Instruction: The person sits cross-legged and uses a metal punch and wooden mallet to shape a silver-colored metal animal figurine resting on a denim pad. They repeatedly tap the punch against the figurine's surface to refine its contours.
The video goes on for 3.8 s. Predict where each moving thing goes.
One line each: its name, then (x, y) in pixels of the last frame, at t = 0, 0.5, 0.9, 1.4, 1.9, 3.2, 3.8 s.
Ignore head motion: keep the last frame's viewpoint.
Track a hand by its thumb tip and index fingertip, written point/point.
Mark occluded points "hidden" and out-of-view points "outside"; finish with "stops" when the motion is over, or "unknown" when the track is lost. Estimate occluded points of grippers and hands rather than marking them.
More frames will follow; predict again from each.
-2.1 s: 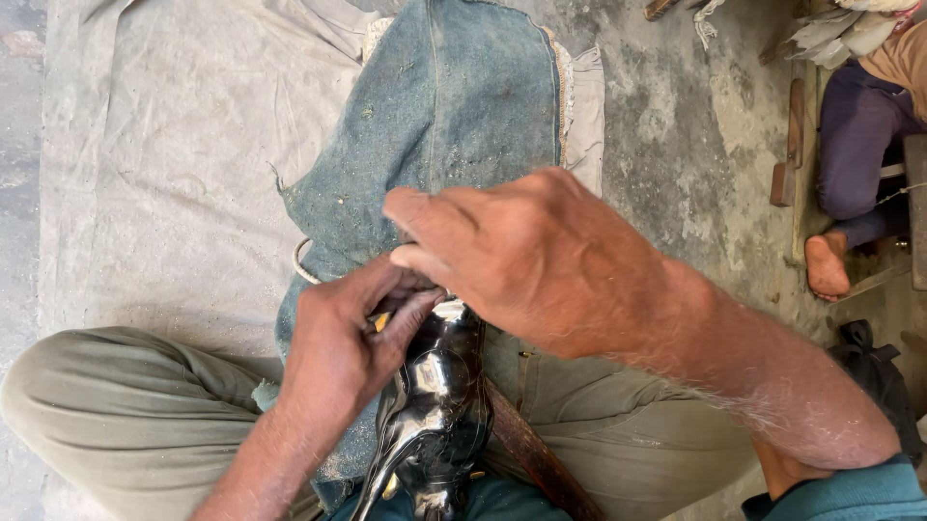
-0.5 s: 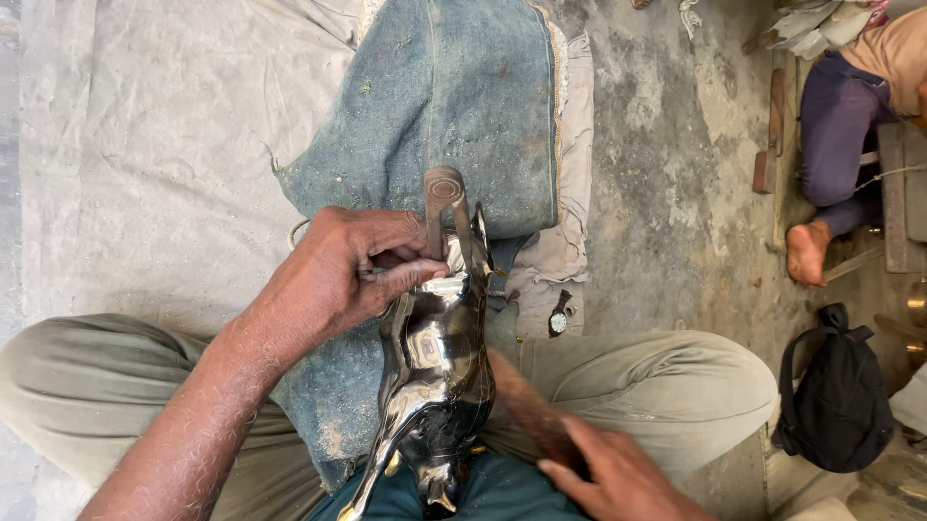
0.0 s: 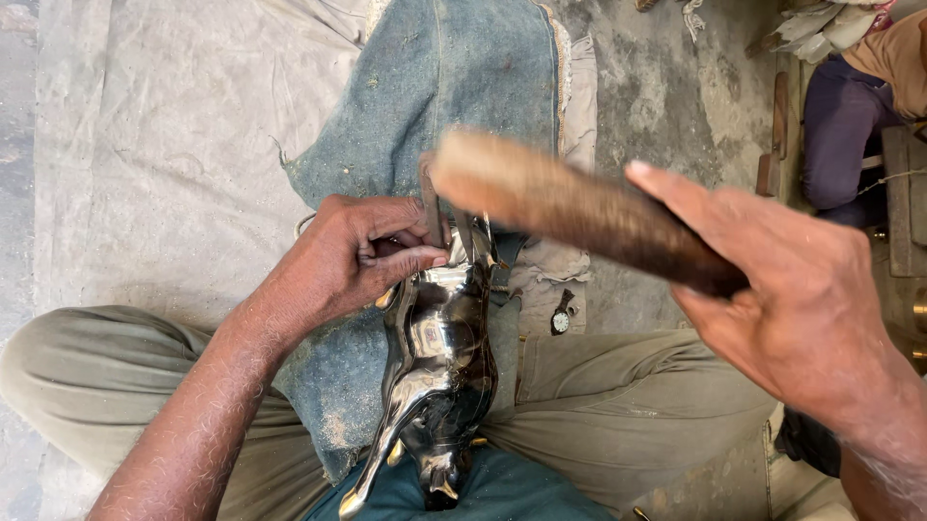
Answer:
silver metal bull figurine: (442, 344) (439, 342) (437, 336) (437, 339) (427, 351) (429, 320) (437, 322)
metal divider compass: (436, 205) (441, 194) (444, 186) (466, 200) (465, 306) (353, 361) (404, 408)
wooden mallet stick: (594, 214) (523, 79) (468, 130) (469, 204) stops
left hand: (441, 261)/(435, 248) (436, 258)/(438, 240) (439, 254)/(440, 237) (446, 254)/(446, 233) (441, 277)/(463, 277) (422, 399)/(429, 385) (476, 416)/(474, 402)
right hand: (674, 273)/(662, 181) (570, 180)/(561, 61) (510, 171)/(516, 124) (472, 240)/(464, 144) (425, 321)/(454, 287) (480, 280)/(483, 258) (477, 251)/(484, 236)

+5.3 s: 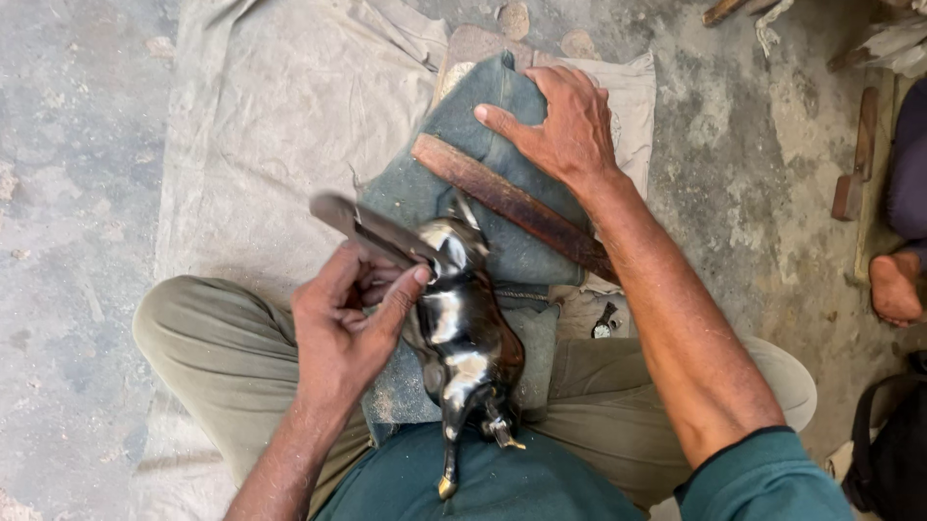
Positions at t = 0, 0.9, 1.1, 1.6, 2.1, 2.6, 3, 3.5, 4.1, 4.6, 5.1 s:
silver metal bull figurine: (466, 330) (408, 290) (384, 295) (443, 346) (466, 324) (495, 371) (510, 381) (513, 379) (502, 379) (484, 391) (490, 381)
metal divider compass: (369, 232) (272, 208) (232, 204) (472, 505) (453, 380) (436, 239) (534, 281) (542, 284) (552, 292) (529, 391) (572, 345)
left hand: (422, 276)/(412, 255) (307, 217)/(292, 199) (267, 208)/(251, 188) (532, 507)/(517, 491) (513, 407)/(494, 384) (464, 306)/(455, 272) (509, 316)/(517, 284) (508, 315)/(521, 281) (515, 312)/(528, 291) (497, 335)/(526, 337) (508, 310)/(539, 316)
right hand: (468, 115)/(512, 68) (403, 242)/(407, 232) (392, 255)/(398, 239) (487, 489)/(498, 421) (474, 481)/(492, 447) (618, 403)/(628, 370) (547, 305)/(557, 249) (557, 300)/(565, 260) (556, 327)/(573, 269) (497, 399)/(552, 388) (557, 362)/(582, 323)

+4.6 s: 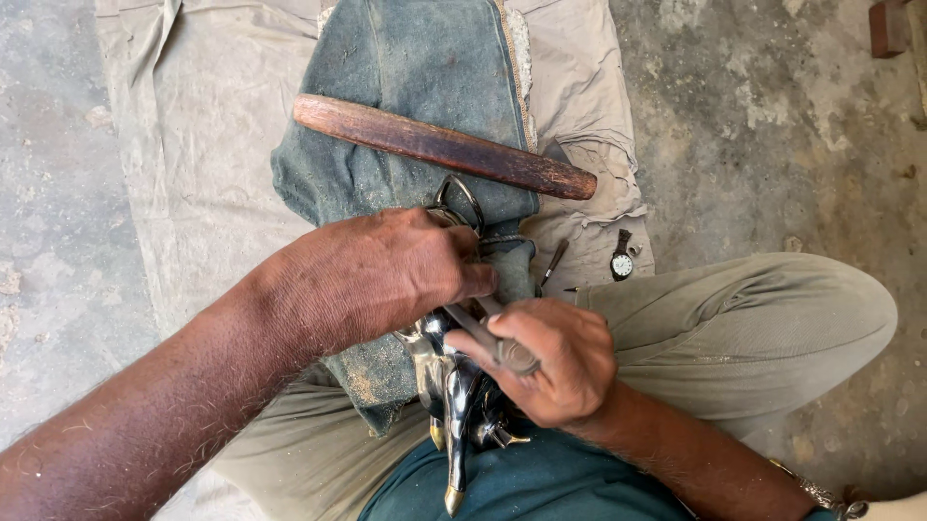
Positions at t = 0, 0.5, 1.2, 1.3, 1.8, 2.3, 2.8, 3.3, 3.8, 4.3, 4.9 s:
silver metal bull figurine: (446, 347) (458, 337) (457, 338) (458, 335) (455, 334) (452, 331) (459, 330) (481, 348) (477, 357) (482, 351) (471, 349)
metal divider compass: (485, 333) (532, 272) (489, 195) (469, 193) (465, 232) (451, 198) (507, 246) (504, 263) (517, 282) (514, 293) (518, 303)
left hand: (443, 283)/(482, 278) (455, 255)/(495, 253) (439, 255)/(462, 223) (431, 262)/(450, 231) (423, 262)/(417, 229) (414, 231)/(406, 168) (461, 225)/(483, 175) (477, 314)/(484, 265) (490, 331)/(490, 292) (488, 337)/(492, 297) (486, 338)/(502, 297)
right hand: (458, 352)/(505, 322) (522, 296)/(536, 245) (494, 206)/(491, 165) (468, 180)/(461, 165) (469, 240)/(448, 241) (457, 210)/(435, 194) (487, 258)/(523, 213) (491, 293)/(494, 228) (506, 310)/(511, 245) (508, 323)/(510, 264) (519, 319)/(530, 299)

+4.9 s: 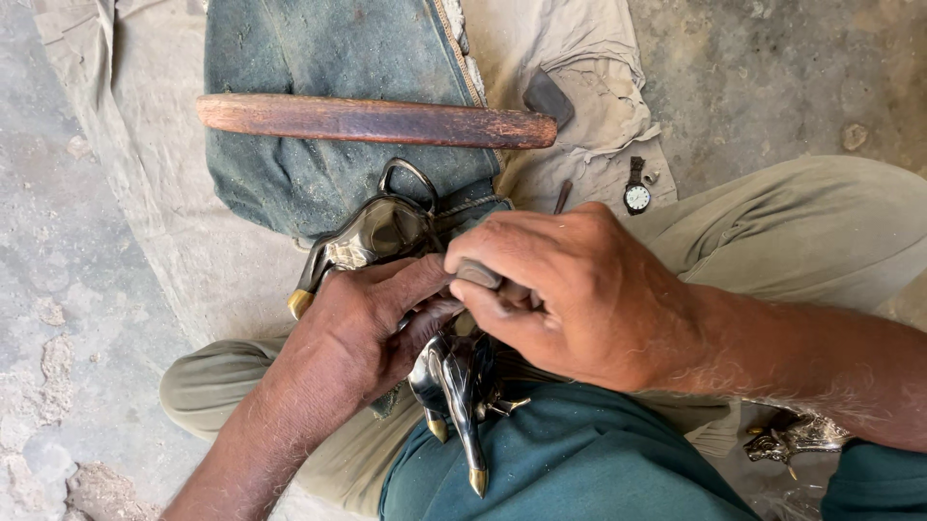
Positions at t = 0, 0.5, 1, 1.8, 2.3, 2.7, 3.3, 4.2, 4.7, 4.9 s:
silver metal bull figurine: (435, 333) (421, 307) (421, 301) (435, 290) (432, 295) (456, 305) (439, 292) (339, 296) (401, 267) (403, 243)
metal divider compass: (475, 278) (663, 237) (582, 373) (602, 351) (485, 195) (572, 277) (528, 228) (459, 377) (536, 191) (499, 107)
white rope: (471, 207) (471, 207) (471, 207) (364, 247) (308, 268) (317, 296) (310, 295) (500, 367) (398, 390) (393, 369)
left hand: (451, 319)/(461, 273) (357, 283)/(316, 243) (308, 274)/(309, 243) (357, 224)/(355, 201) (337, 251)/(334, 234) (328, 354)/(320, 357) (308, 344)/(295, 332) (463, 421)/(491, 385) (410, 397)/(360, 380) (390, 349)/(340, 329)
right hand: (473, 298)/(479, 275) (670, 237)/(679, 202) (606, 373)/(600, 346) (592, 272)/(578, 293) (436, 201)/(455, 171) (508, 233)/(519, 222) (478, 202)/(486, 199) (345, 298)/(380, 293) (453, 193)/(467, 196) (435, 117)/(454, 130)

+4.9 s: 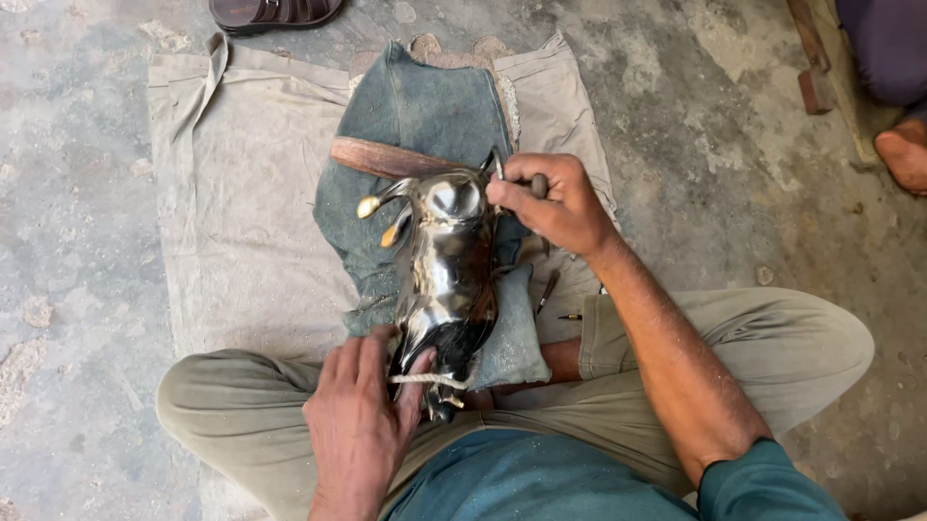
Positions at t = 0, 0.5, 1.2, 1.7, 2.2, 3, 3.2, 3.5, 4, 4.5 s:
silver metal bull figurine: (449, 278) (452, 311) (455, 273) (438, 272) (443, 275) (460, 266) (460, 270) (462, 261) (465, 282) (470, 277)
metal divider compass: (539, 191) (634, 237) (529, 285) (530, 293) (541, 288) (559, 279) (564, 277) (644, 194) (501, 209) (509, 243)
wooden mallet stick: (413, 164) (453, 184) (535, 277) (535, 277) (535, 277) (535, 277) (535, 277) (535, 277) hidden hidden
white rope: (429, 379) (453, 421) (441, 394) (437, 388) (452, 384) (472, 378) (469, 376) (479, 364) stops
left hand: (428, 361)/(389, 337) (444, 399)/(442, 414) (449, 366)/(409, 344) (433, 376)/(396, 348) (424, 382)/(404, 356) (446, 379)/(428, 357) (444, 375)/(422, 348) (462, 356)/(412, 291) (482, 287)/(468, 262) (479, 286)/(484, 245)
right hand: (493, 189)/(501, 202) (529, 228)/(553, 204) (527, 298)/(502, 269) (516, 297)/(510, 285) (513, 240)/(513, 244) (512, 300)/(513, 289) (554, 289)/(551, 264) (651, 178)/(653, 109) (482, 204)/(489, 143) (492, 274)/(486, 193)

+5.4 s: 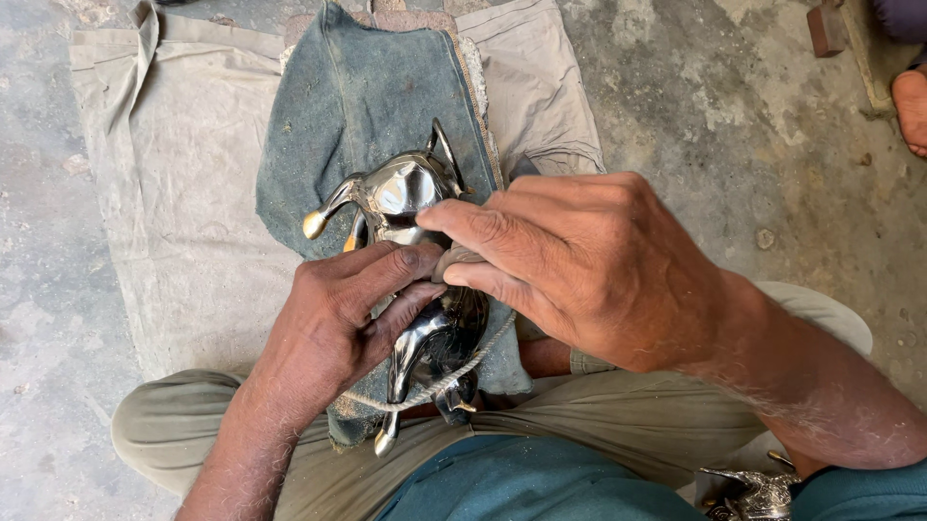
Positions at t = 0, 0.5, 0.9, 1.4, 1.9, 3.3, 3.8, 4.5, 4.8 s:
silver metal bull figurine: (423, 289) (438, 281) (447, 297) (454, 299) (433, 286) (436, 334) (427, 296) (425, 264) (423, 263)
metal divider compass: (456, 263) (438, 227) (437, 205) (429, 217) (468, 240) hidden (502, 288) (402, 134) (407, 137)
left hand: (440, 301)/(441, 259) (507, 263)/(473, 274) (508, 242)/(467, 258) (494, 236)/(464, 260) (432, 294)/(436, 258) (416, 313)/(363, 246) (440, 281)/(445, 258) (408, 197)/(388, 177) (411, 205)/(386, 187)
right hand: (455, 293)/(431, 207) (458, 247)/(432, 197) (448, 239)/(428, 179) (440, 248)/(413, 183) (456, 259)/(461, 232) (422, 292)/(450, 290) (492, 300)/(516, 267) (388, 169)/(349, 68) (396, 183)/(358, 80)

